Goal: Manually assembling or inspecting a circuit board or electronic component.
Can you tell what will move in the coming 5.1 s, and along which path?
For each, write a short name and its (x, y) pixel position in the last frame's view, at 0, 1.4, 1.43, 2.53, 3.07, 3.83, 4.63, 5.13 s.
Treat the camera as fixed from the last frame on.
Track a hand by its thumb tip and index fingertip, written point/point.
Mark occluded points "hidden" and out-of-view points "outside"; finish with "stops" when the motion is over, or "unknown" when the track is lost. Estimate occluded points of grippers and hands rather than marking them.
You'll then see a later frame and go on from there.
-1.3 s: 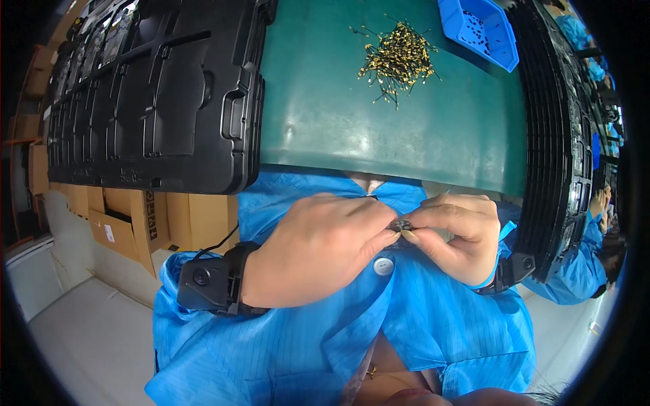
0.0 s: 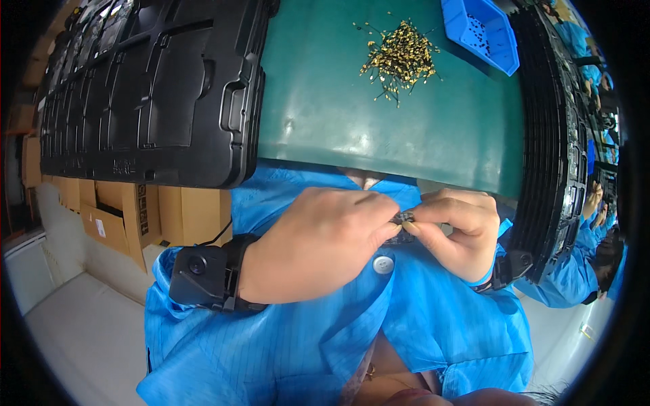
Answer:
black circuit board: (402, 228) (375, 219) (375, 219) (375, 232) (339, 193) (290, 239) (286, 243) (278, 216)
left hand: (391, 234)/(388, 221) (381, 218)/(373, 199) (379, 220)/(371, 199) (375, 219)/(369, 211) (341, 151)/(343, 141) (330, 201)/(391, 190) (321, 222)/(394, 186) (291, 156)/(337, 115)
right hand: (409, 227)/(410, 220) (395, 205)/(389, 204) (395, 204)/(389, 203) (393, 205)/(383, 209) (411, 152)/(390, 132) (365, 224)/(361, 179) (360, 240)/(353, 165) (345, 240)/(328, 221)

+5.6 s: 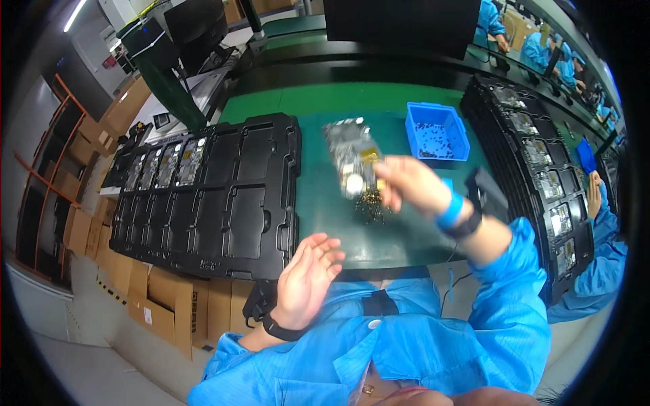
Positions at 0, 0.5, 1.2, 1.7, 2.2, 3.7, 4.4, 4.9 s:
black circuit board: (352, 159) (366, 94) (388, 93) (388, 93) (388, 93) (388, 93) hidden hidden
black circuit board: (190, 162) (190, 162) (190, 162) (206, 150) (189, 155) (360, 242) (363, 262) (364, 266)
thin black wire with gold tips: hidden hidden hidden hidden hidden (383, 193) (376, 256) (377, 259)
left hand: (304, 246)/(324, 235) (260, 260)/(279, 252) (186, 161)/(169, 157) (213, 152)/(202, 149) (191, 145)/(185, 148) (358, 246)/(343, 210) (366, 265)/(370, 255) (369, 269)/(371, 262)
right hand: (376, 167)/(376, 184) (367, 103)/(362, 101) (403, 251)/(399, 216) (393, 230)/(396, 206) (386, 205)/(387, 189) (388, 197)/(386, 193) (387, 257)/(387, 253) (384, 262)/(386, 254)

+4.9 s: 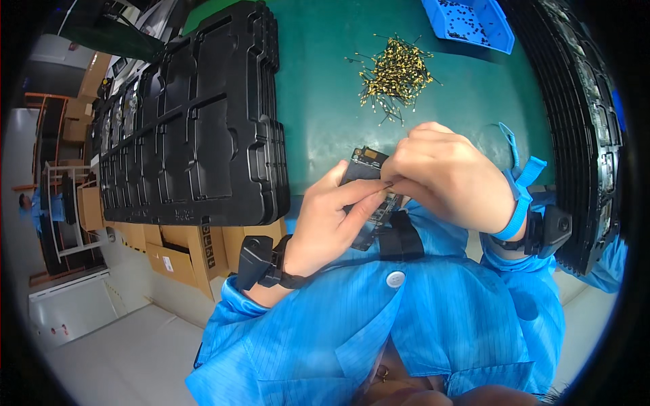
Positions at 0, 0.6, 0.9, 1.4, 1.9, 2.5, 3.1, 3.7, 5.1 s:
black circuit board: (371, 197) (373, 200) (383, 200) (370, 223) (366, 219) (359, 241) (385, 191) (427, 160) (385, 220)
thin black wire with gold tips: (390, 187) (388, 187) (406, 175) (404, 178) (400, 180) (374, 193) (404, 145) hidden (416, 180)
left hand: (379, 197)/(382, 185) (380, 200)/(386, 187) (384, 204)/(381, 154) (385, 203)/(371, 188) (383, 199)/(365, 178) (357, 167)/(387, 194) (349, 164)/(411, 168) (337, 157)/(388, 152) (406, 196)/(393, 182)
right hand: (400, 190)/(402, 180) (391, 191)/(393, 182) (407, 180)/(406, 178) (409, 175)/(409, 173) (407, 185)/(409, 183) (381, 199)/(386, 198) (408, 151)/(411, 152) (469, 144)/(477, 143) (423, 182)/(423, 181)

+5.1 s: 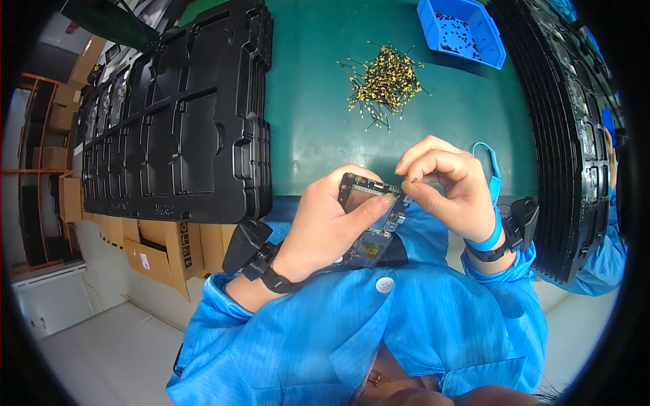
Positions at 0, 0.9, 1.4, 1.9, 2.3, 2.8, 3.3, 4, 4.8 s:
thin black wire with gold tips: (401, 185) (399, 188) (399, 189) (397, 189) (399, 189) (398, 194) (403, 196) stops
right hand: (408, 187)/(408, 185) (406, 189)/(406, 187) (406, 192)/(408, 189) (406, 189)/(406, 188) (407, 189)/(408, 188) (405, 195)/(406, 191) (404, 200)/(401, 191) (407, 203)/(403, 198) (406, 207)/(402, 201)

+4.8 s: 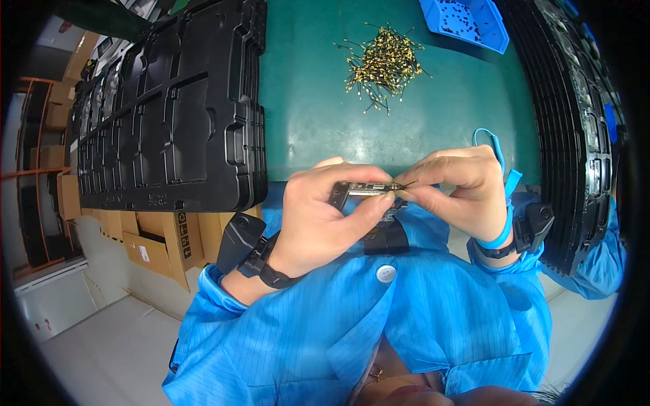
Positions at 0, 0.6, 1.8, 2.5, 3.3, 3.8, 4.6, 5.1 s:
thin black wire with gold tips: (407, 185) (406, 188) (402, 182) (400, 178) (399, 174) (399, 177) (396, 175) (392, 181)
right hand: (408, 193)/(403, 186) (409, 193)/(401, 188) (407, 196)/(402, 189) (406, 192)/(402, 184) (404, 188)/(404, 181) (405, 190)/(402, 185) (407, 187)/(400, 177) (398, 178)/(387, 169)

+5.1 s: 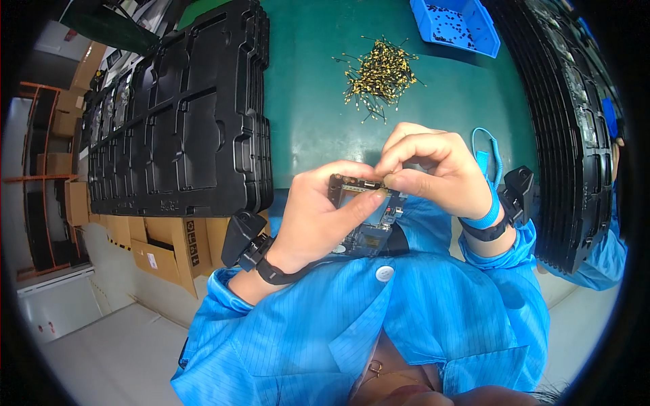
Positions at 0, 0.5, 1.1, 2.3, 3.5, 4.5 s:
black circuit board: (366, 215) (365, 215) (365, 217) (350, 209) (358, 195) (352, 245)
left hand: (381, 197)/(377, 177) (381, 200)/(379, 182) (382, 205)/(379, 188) (358, 176)/(344, 155) (354, 225)/(351, 179) (365, 229)/(366, 222)
right hand: (390, 182)/(380, 174) (401, 188)/(404, 188) (396, 182)/(394, 189) (380, 203)/(374, 176) (357, 200)/(372, 187) (398, 216)/(390, 214)

